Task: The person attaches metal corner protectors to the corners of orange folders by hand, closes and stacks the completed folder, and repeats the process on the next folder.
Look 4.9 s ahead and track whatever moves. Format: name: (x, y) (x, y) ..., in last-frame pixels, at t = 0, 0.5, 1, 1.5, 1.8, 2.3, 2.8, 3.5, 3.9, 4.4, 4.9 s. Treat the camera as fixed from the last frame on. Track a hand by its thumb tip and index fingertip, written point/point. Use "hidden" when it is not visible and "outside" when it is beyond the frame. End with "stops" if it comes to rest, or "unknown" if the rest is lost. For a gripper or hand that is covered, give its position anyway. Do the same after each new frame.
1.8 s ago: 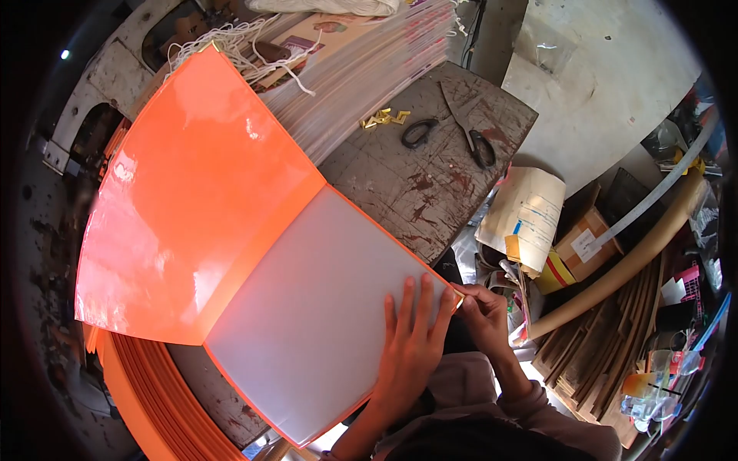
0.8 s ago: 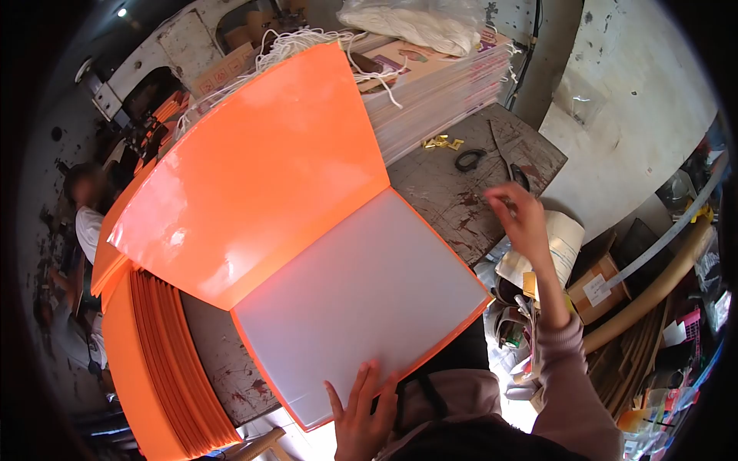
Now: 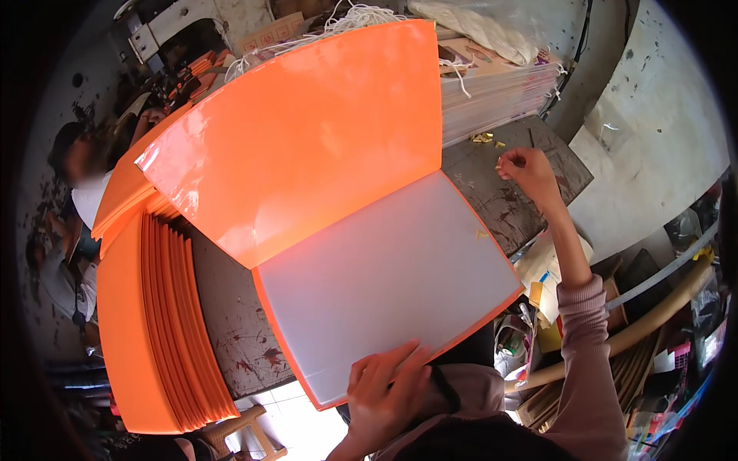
gold metal corner protector: (500, 168) (476, 351) (375, 432) (320, 410) (316, 411) (320, 413) (326, 412) stops
gold metal corner protector: (481, 235) (481, 235) (491, 267) (465, 183) stops
left hand: (417, 371)/(422, 352) (451, 379)/(453, 360) (369, 428)/(360, 424) (322, 413)/(311, 403) (320, 410)/(302, 394) (323, 415)/(313, 404) (327, 418)/(313, 407) (325, 414)/(315, 406) (324, 415)/(316, 405) (321, 411)/(314, 403) (329, 414)/(318, 408)
right hand: (502, 165)/(500, 165) (486, 344)/(488, 335) (492, 277)/(484, 261) (375, 378)/(348, 360) (345, 408)/(323, 394) (342, 406)/(322, 396) (343, 406)/(322, 396) (344, 405)/(322, 394) (344, 404)/(323, 393) (344, 404)/(323, 393) (347, 372)/(320, 354)

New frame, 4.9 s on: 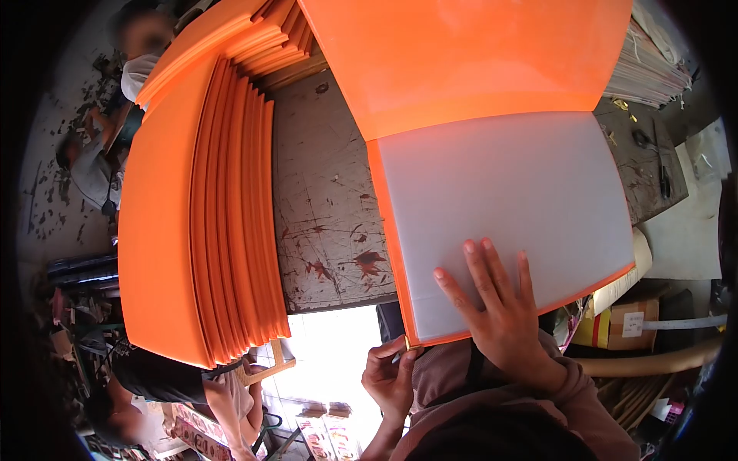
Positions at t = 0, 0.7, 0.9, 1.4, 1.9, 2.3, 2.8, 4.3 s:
left hand: (411, 351)/(399, 342) (412, 347)/(407, 343) (410, 347)/(402, 338) (404, 348)/(407, 334) (399, 337)/(411, 328) (405, 345)/(423, 358) (407, 342)/(424, 358) (412, 349)/(434, 366)
right hand: (465, 304)/(443, 274) (452, 315)/(436, 282) (452, 314)/(437, 281) (457, 310)/(445, 281) (455, 309)/(443, 286) (458, 307)/(446, 282) (465, 299)/(458, 266) (459, 306)/(453, 275)

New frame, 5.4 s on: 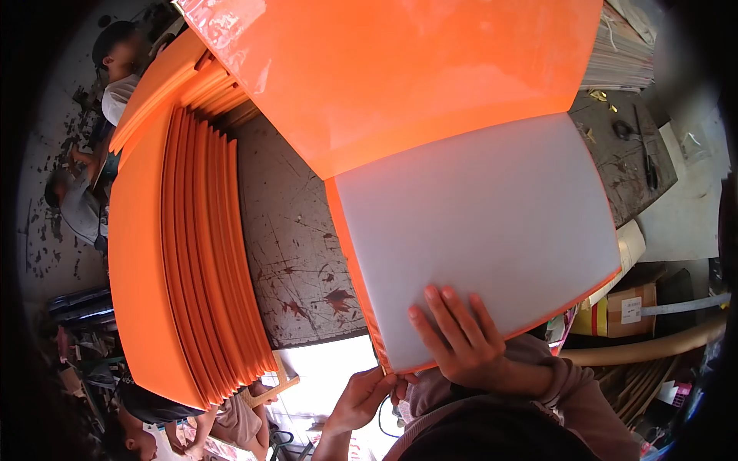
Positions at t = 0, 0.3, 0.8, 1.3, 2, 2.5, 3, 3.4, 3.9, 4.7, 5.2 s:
orange folder with clear sleeves: (450, 138) (448, 141) (450, 140) (454, 138) (426, 35) (433, 41) (435, 65) (435, 94) (437, 96) (438, 83) (441, 58)
left hand: (392, 373)/(412, 378) (393, 372)/(410, 378) (401, 377)/(404, 368) (427, 375)/(422, 359) (434, 354)/(436, 315) (312, 124)/(240, 89) (309, 164)/(280, 154) (313, 210)/(289, 209) (362, 224)/(310, 217) (354, 226)/(301, 212) (337, 233)/(273, 215)
right hand: (426, 338)/(421, 308) (425, 338)/(420, 308) (430, 334)/(420, 308) (478, 344)/(465, 321) outside (564, 80)/(582, 34) (594, 86)/(608, 63) (596, 119)/(611, 87) (587, 128)/(602, 96) (584, 131)/(576, 104) (591, 125)/(577, 97)

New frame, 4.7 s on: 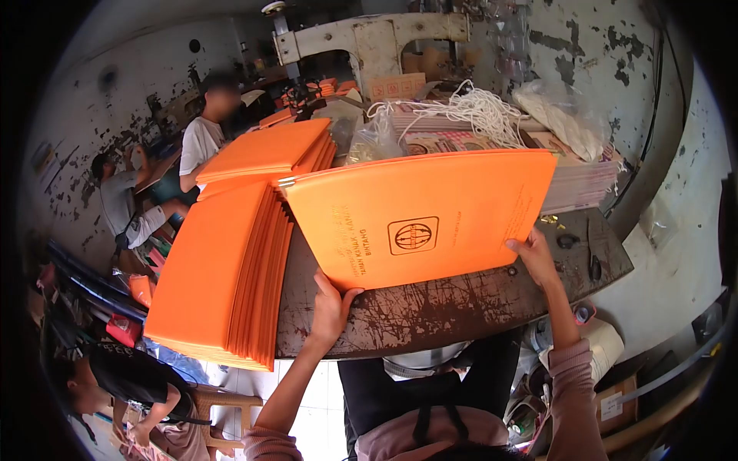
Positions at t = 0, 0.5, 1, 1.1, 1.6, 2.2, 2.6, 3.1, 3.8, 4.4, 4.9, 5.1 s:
orange folder with clear sleeves: (421, 217) (421, 205) (356, 162) (326, 152) (248, 150) (260, 147) stops
orange folder with clear sleeves: (203, 265) (203, 265) (203, 265) (203, 265) (203, 265) (203, 265) (203, 265) (207, 260) (351, 320) (430, 302) (429, 203) (426, 199)
left hand: (357, 288)/(331, 270) (348, 282)/(318, 263) (313, 294)/(286, 269) (349, 319)/(335, 294) (357, 327)/(349, 311) (358, 326)/(353, 315) (310, 348)/(308, 332) (225, 330)/(212, 309) (465, 398)/(458, 380) (433, 395)/(426, 367) (343, 224)/(317, 208) (349, 217)/(325, 200)
right hand: (507, 242)/(505, 226) (509, 237)/(505, 221) (466, 187)/(457, 180) (436, 161)/(427, 157) (289, 122)/(300, 114) (292, 173)/(295, 151) (402, 339)/(384, 311) (420, 340)/(412, 311) (464, 400)/(421, 367) (517, 303)/(506, 297) (555, 152)/(539, 145) (532, 150)/(527, 145)

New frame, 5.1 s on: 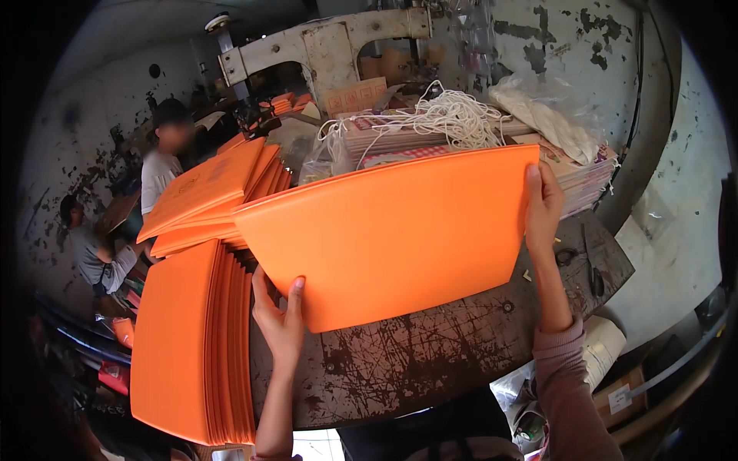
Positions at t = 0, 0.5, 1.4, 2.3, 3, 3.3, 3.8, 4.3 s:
orange folder with clear sleeves: (398, 240) (390, 231) (419, 307) (432, 305) (432, 308) (438, 307) stops
gold metal corner protector: (527, 275) (527, 275) (527, 275) (522, 277) (554, 321) (556, 401) (549, 413) (547, 411)
left hand: (304, 280)/(273, 260) (315, 306)/(272, 268) (235, 305)/(270, 310) (332, 312)/(331, 331) (328, 316)/(330, 334) (326, 314)/(328, 332) (322, 314)/(327, 330) (320, 312)/(326, 330)
right hand: (528, 168)/(520, 159) (520, 194)/(528, 170) (566, 313)/(556, 330) (527, 281)/(527, 272) (558, 316)/(554, 311) (561, 397)/(559, 388) (557, 407)/(559, 402) (554, 409)/(556, 404)

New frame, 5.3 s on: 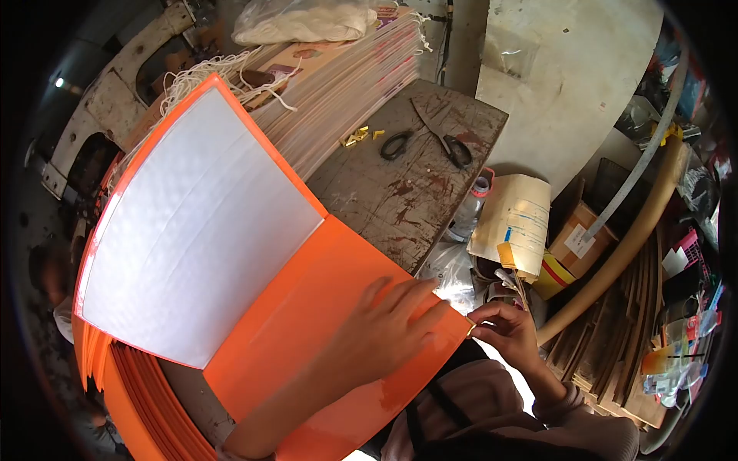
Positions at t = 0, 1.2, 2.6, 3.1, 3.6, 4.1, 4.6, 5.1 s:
orange folder with clear sleeves: (265, 288) (268, 287) (260, 293) (262, 290) (253, 292) (248, 297) stops
gold metal corner protector: (472, 328) (471, 326) (469, 322) (470, 318) (461, 286) (461, 286) hidden hidden
gold metal corner protector: (377, 134) (377, 134) (377, 134) (377, 134) (377, 134) (381, 129) (357, 276) outside
left hand: (429, 335)/(433, 308) (464, 328)/(449, 316) (441, 369)/(449, 326) (449, 357)/(457, 319) (430, 353)/(439, 307) (384, 446)/(380, 422) outside/(367, 446) outside
right hand: (473, 332)/(471, 317) (475, 333)/(470, 320) (476, 325)/(473, 311) (467, 324)/(467, 316) (459, 275)/(438, 258) (384, 130)/(381, 124) (368, 415)/(350, 414) outside

